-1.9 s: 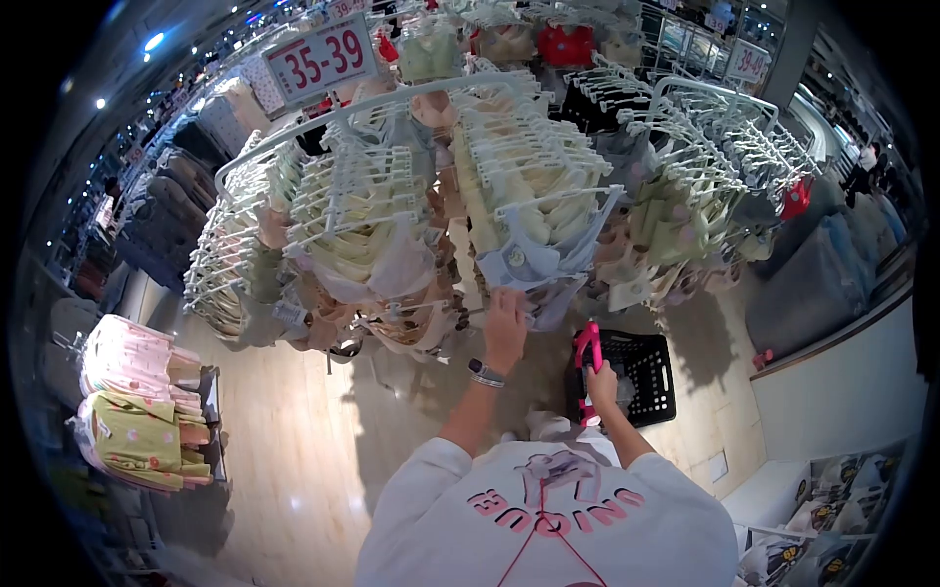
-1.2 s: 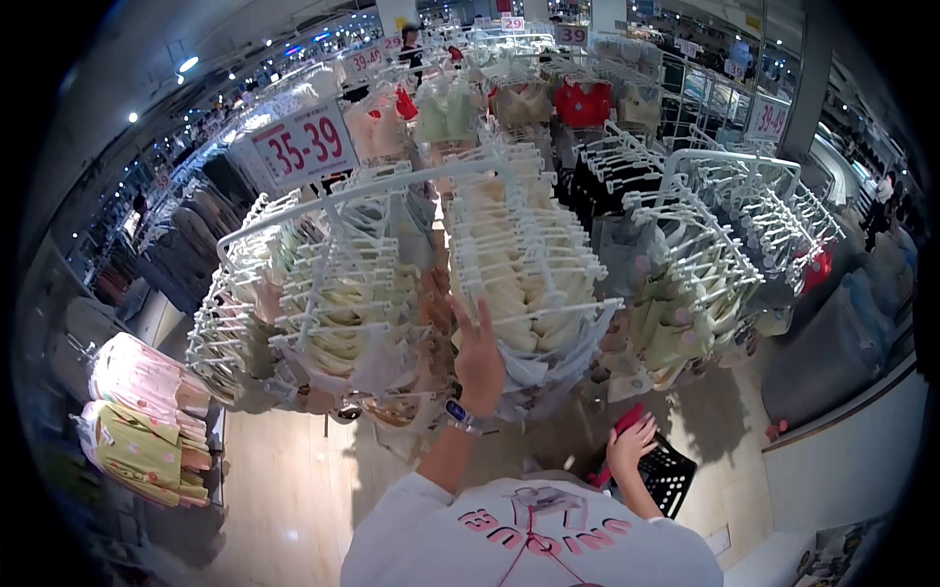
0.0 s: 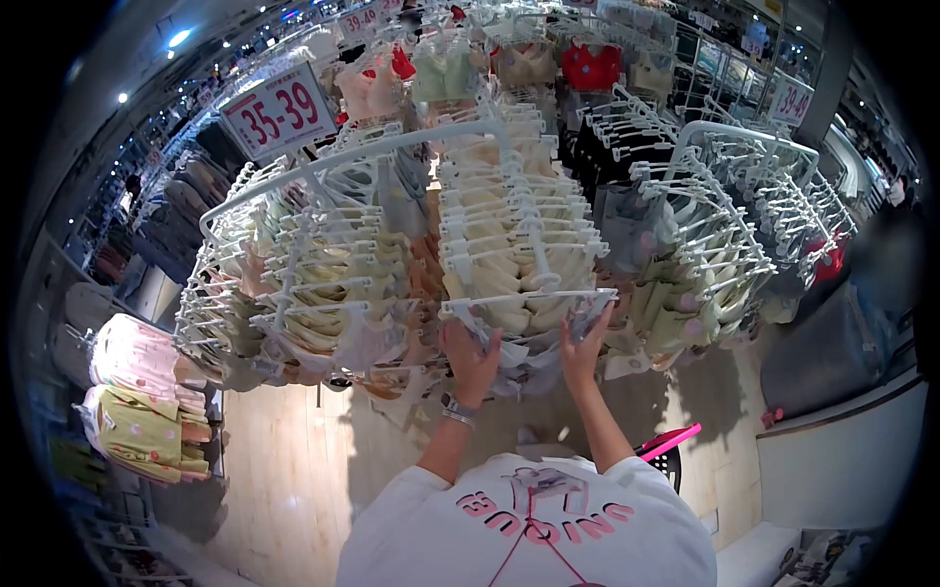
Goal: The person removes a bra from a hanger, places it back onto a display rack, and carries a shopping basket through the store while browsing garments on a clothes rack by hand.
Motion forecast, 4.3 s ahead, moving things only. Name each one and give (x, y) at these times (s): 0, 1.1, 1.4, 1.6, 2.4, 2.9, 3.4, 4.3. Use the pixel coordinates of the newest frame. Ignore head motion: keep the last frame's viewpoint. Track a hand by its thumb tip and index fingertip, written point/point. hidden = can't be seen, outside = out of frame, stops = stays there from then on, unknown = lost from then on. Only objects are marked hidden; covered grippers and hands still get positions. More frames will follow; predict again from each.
light blue bra on hanger: (529, 352) (529, 354) (528, 358) (527, 356) (532, 355) (528, 351) (525, 358) (535, 377)
left hand: (502, 340)/(465, 309) (488, 342)/(489, 337) (485, 358)/(485, 343) (490, 375)/(488, 359) (488, 374)/(487, 364) (487, 369)/(507, 362) (481, 378)/(497, 374) (495, 401)/(508, 400)
right hand: (562, 324)/(603, 303) (564, 374)/(573, 361) (570, 371)/(573, 361) (571, 371)/(572, 360) (586, 356)/(590, 346) (577, 358)/(565, 355) (575, 351)/(562, 354) (577, 393)/(573, 399)

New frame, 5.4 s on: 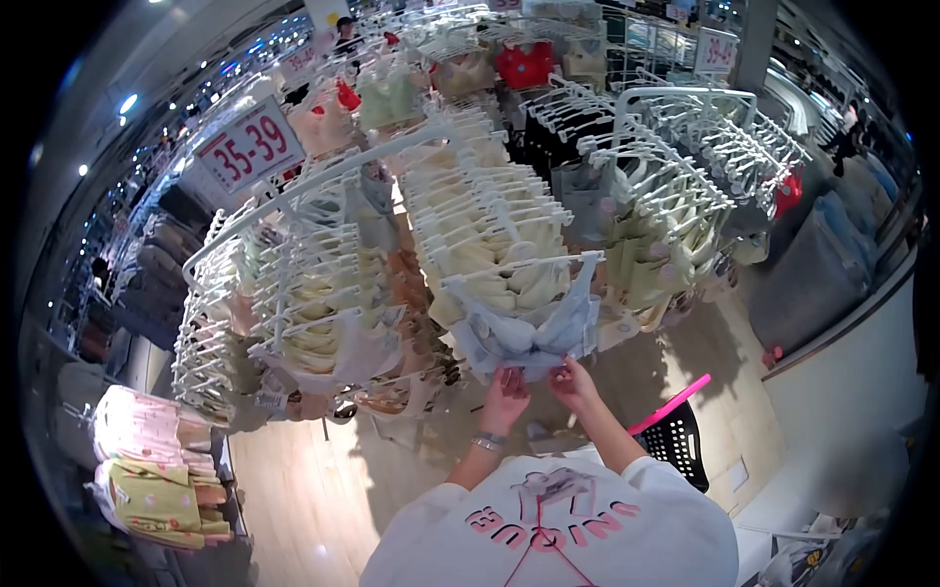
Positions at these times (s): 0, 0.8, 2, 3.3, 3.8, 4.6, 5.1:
black shopping basket with pink handle: (670, 446) (634, 465) (622, 469) (589, 474) (566, 480) (592, 514) (608, 552)
left hand: (500, 368)/(505, 372) (486, 439)/(493, 441) (473, 508)/(473, 515) (547, 448)/(547, 440) (572, 489)/(573, 485) (605, 537)/(598, 535) (662, 548)/(651, 550)
right hand: (565, 357)/(564, 361) (656, 409)/(684, 390) (638, 413)/(659, 392) (606, 476)/(609, 467) (595, 508)/(602, 500) (633, 537)/(637, 528) (674, 523)/(671, 515)

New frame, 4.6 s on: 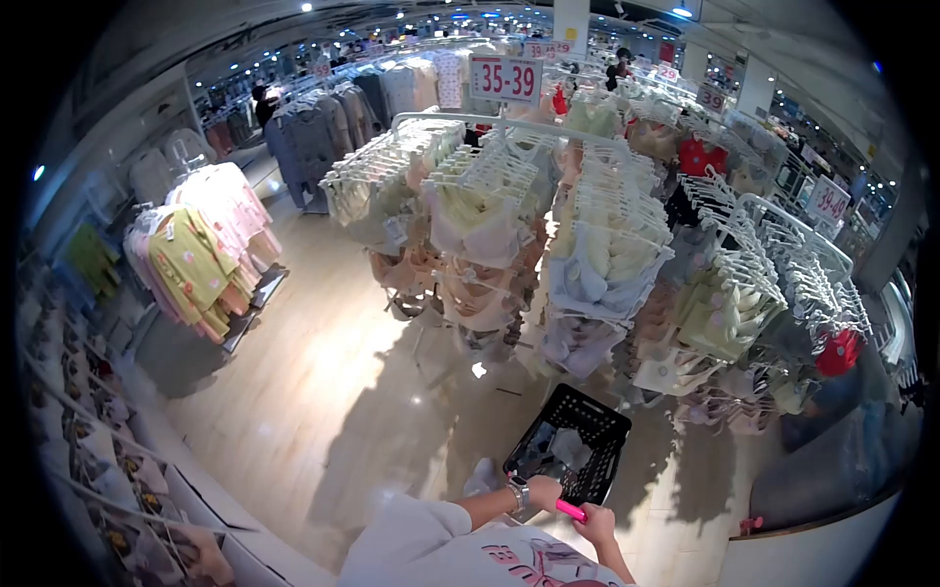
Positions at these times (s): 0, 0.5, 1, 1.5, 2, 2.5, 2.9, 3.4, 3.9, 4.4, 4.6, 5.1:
black shopping basket with pink handle: (568, 448) (553, 488) (548, 493) (542, 481) (521, 463) (493, 440) (475, 420) (472, 426) (473, 411) (460, 401) (462, 396) (462, 379)
left hand: (550, 507)/(545, 501) (584, 555)/(573, 553) (602, 553)/(589, 557) (597, 545)/(585, 549) (592, 518)/(582, 524) (557, 479)/(548, 485) (516, 460)/(509, 462) (536, 461)/(529, 465) (539, 449)/(534, 454) (540, 437)/(531, 447) (537, 433)/(530, 439) (517, 397)/(505, 404)
right hand: (573, 520)/(581, 514) (609, 540)/(613, 529) (620, 530)/(623, 522) (615, 521)/(619, 512) (608, 490)/(610, 481) (573, 455)/(575, 448) (542, 441)/(541, 436) (555, 440)/(556, 434) (557, 430)/(559, 425) (552, 421)/(552, 414) (551, 411)/(549, 405) (520, 376)/(515, 369)

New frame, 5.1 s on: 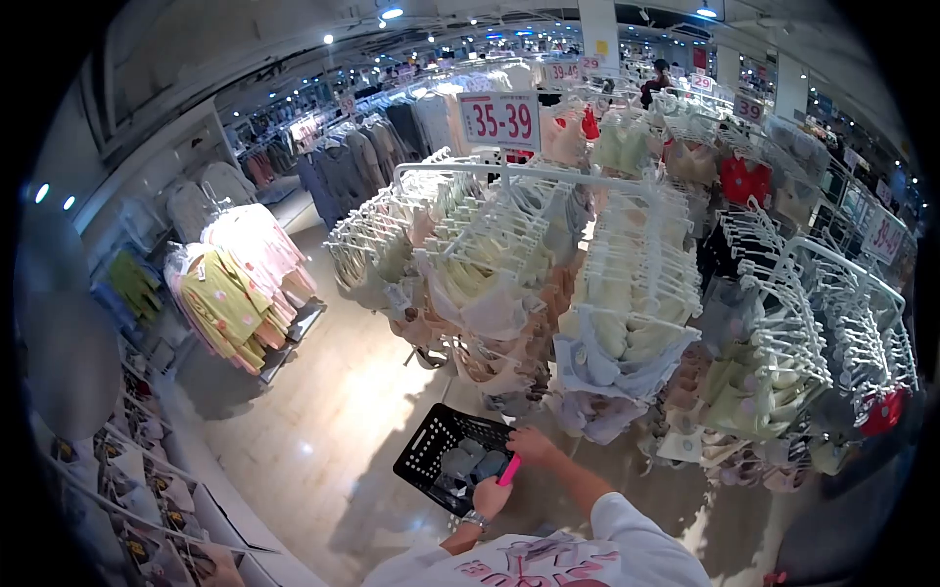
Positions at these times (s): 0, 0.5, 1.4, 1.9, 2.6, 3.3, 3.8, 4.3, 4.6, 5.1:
black shopping basket with pink handle: (455, 461) (451, 448) (421, 424) (411, 419) (398, 415) stops
pale pink bra on hanger: (477, 310) (477, 310) (477, 310) (479, 324) (475, 331) stops
left hand: (511, 482)/(501, 486) (493, 468)/(483, 471) (468, 461)/(466, 464) (452, 437)/(440, 437) (454, 352)/(462, 349) (459, 354)/(464, 353) stops
right hand: (519, 459)/(515, 451) (498, 443)/(495, 438) (494, 356)/(493, 347) (501, 352)/(497, 349) (511, 352)/(508, 353) stops

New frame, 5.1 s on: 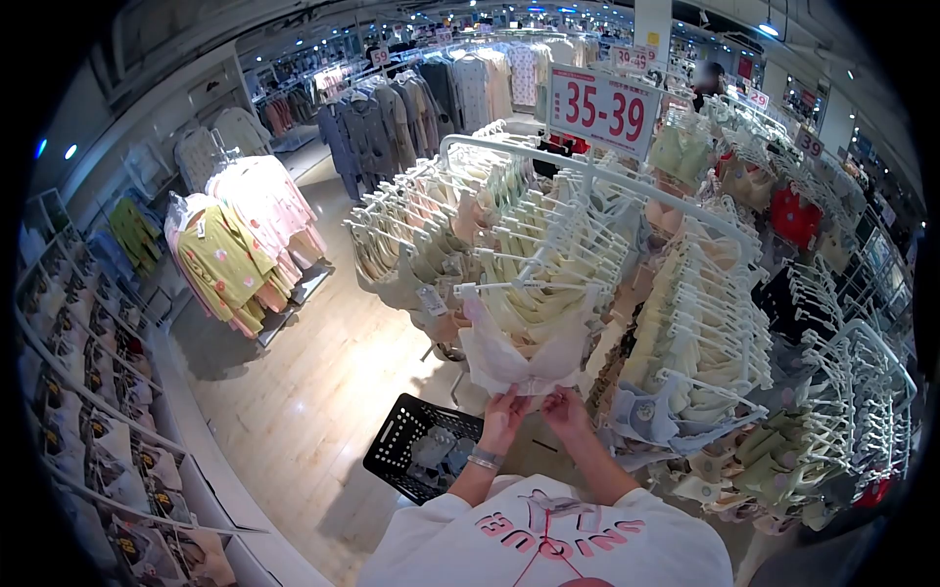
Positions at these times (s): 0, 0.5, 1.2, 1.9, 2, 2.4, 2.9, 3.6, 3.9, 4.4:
black shopping basket with pink handle: (423, 449) (423, 449) (423, 449) (423, 449) (423, 449) (423, 449) (423, 449) (423, 449) (423, 449) (441, 456)
pale pink bra on hanger: (524, 364) (529, 361) (530, 360) (525, 360) (525, 360) (528, 352) (528, 348) (530, 343) (525, 350) (527, 336)
left hand: (513, 389)/(515, 384) (515, 386)/(516, 382) (517, 386)/(519, 384) (503, 383)/(505, 382) (506, 384)/(505, 382) (500, 377)/(505, 375) (502, 364)/(506, 359) (502, 362)/(510, 354) (497, 365)/(509, 360) (494, 446)/(475, 439)
right hand: (560, 387)/(557, 388) (559, 389)/(557, 389) (551, 385)/(545, 383) (553, 384)/(546, 385) (556, 382)/(548, 384) (571, 375)/(560, 380) (566, 365)/(563, 370) (561, 361)/(557, 370) (558, 376)/(554, 380) (510, 432)/(501, 431)

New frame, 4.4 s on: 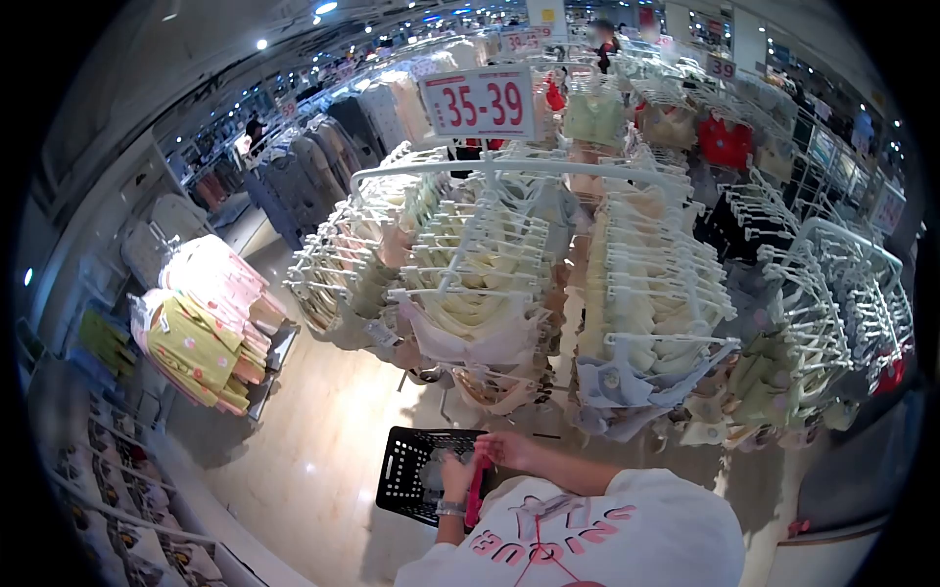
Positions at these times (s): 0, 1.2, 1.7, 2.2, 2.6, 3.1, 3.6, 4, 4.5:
black shopping basket with pink handle: (430, 475) (514, 526) (509, 538) (491, 551) (501, 553) (524, 563) (524, 577) (541, 572) (575, 557)
left hand: (478, 452)/(460, 451) (554, 531)/(544, 532) (559, 539)/(548, 537) (556, 545)/(546, 543) (538, 570)/(532, 565) (497, 574)/(490, 570) (465, 554)/(464, 552) (471, 539)/(469, 536) (491, 523)/(492, 518)
right hand: (489, 436)/(480, 437) (549, 513)/(551, 507) (554, 519)/(555, 514) (555, 525)/(558, 522) (545, 558)/(557, 554) outside/(523, 583) outside/(494, 578) (484, 574)/(490, 565) (499, 561)/(507, 544)

